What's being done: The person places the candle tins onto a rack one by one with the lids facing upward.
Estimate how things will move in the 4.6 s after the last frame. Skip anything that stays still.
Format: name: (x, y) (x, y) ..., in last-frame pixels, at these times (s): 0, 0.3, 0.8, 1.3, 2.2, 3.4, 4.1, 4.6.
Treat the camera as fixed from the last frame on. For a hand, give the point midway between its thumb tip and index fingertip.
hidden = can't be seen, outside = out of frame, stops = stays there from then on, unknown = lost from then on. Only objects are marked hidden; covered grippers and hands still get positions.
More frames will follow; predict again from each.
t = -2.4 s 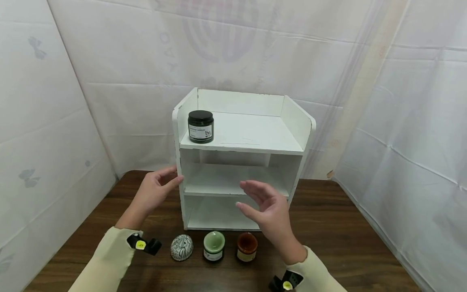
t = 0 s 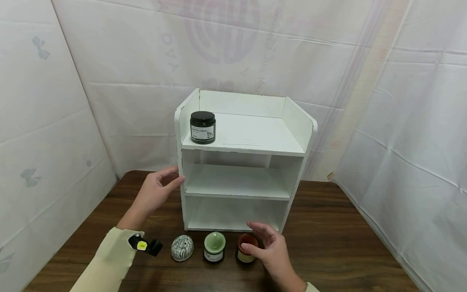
amber candle jar with black lid and tan label: (247, 248) (247, 248) (247, 248) (248, 247) (248, 246) (246, 241) stops
right hand: (240, 236) (240, 238) (239, 243) (239, 245) (237, 248) (239, 241) (240, 238) (241, 238)

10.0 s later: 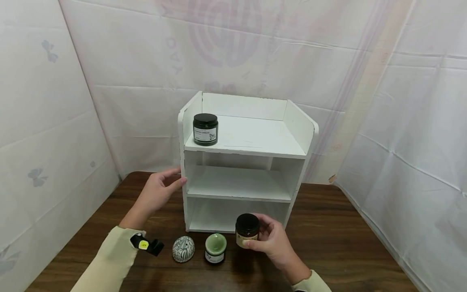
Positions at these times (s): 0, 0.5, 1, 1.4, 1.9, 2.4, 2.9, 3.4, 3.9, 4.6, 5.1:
amber candle jar with black lid and tan label: (247, 230) (247, 228) (247, 225) (247, 222) (247, 220) (247, 218) (248, 216) (249, 212) (249, 209) (249, 201) (249, 195)
right hand: (239, 230) (239, 227) (239, 224) (239, 222) (240, 220) (239, 217) (240, 214) (241, 210) (241, 207) (241, 200) (241, 193)

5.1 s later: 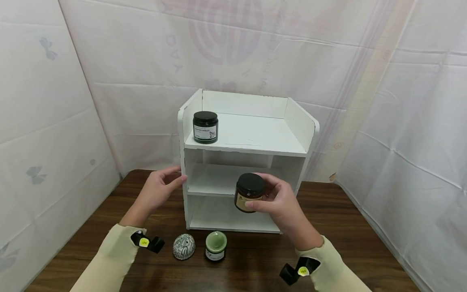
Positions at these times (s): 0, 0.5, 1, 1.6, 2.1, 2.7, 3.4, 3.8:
amber candle jar with black lid and tan label: (250, 193) (248, 185) (245, 179) (243, 172) (242, 165) (237, 158) (236, 150) (235, 146)
right hand: (241, 191) (240, 183) (237, 177) (235, 170) (234, 164) (230, 155) (227, 148) (227, 143)

